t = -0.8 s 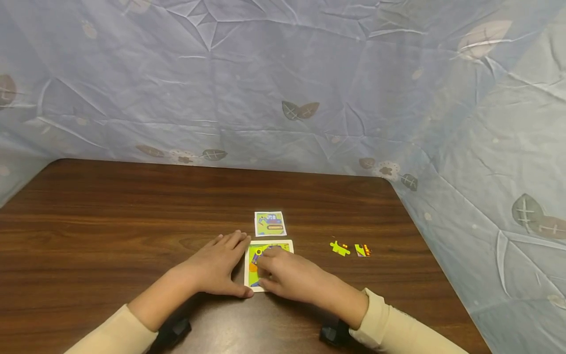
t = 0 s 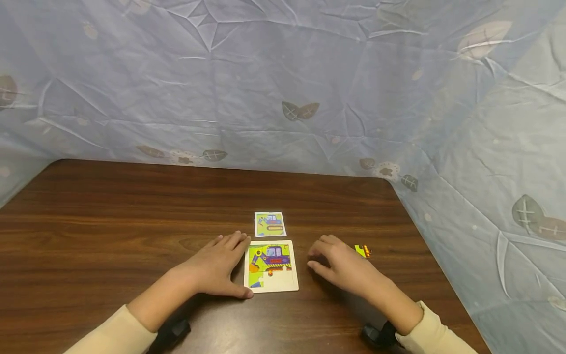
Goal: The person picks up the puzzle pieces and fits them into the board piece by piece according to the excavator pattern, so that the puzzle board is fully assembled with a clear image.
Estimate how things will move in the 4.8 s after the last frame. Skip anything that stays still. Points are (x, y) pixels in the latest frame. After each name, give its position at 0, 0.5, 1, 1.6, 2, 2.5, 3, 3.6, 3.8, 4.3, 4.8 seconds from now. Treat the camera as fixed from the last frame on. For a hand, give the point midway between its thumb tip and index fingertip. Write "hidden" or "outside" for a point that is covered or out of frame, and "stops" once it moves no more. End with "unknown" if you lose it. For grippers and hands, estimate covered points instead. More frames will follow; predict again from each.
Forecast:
green puzzle piece with protruding tabs: (340, 249) (340, 249) (339, 249) (333, 253) (312, 262) (288, 274) (274, 278) stops
right hand: (308, 261) (339, 250) (341, 252) (335, 255) (315, 266) (290, 275) (278, 277) (273, 280) (273, 281) (272, 279) (276, 277)

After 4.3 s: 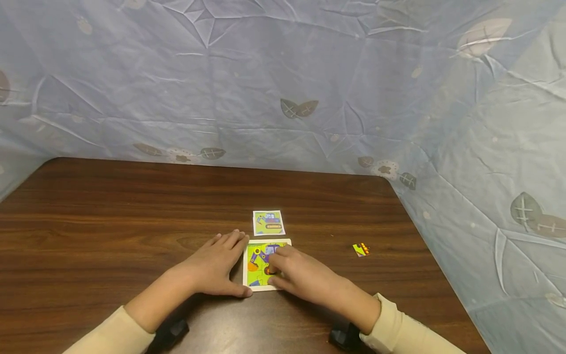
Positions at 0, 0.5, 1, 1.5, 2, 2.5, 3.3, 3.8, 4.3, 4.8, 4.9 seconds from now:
green puzzle piece with red-orange stripe: (361, 250) (361, 250) (361, 250) (361, 250) (367, 247) (366, 246) (344, 258) (298, 276) (284, 276) stops
right hand: (271, 278) (275, 276) (325, 262) (362, 258) (365, 252) (366, 249) (346, 262) (303, 277) (288, 279) stops

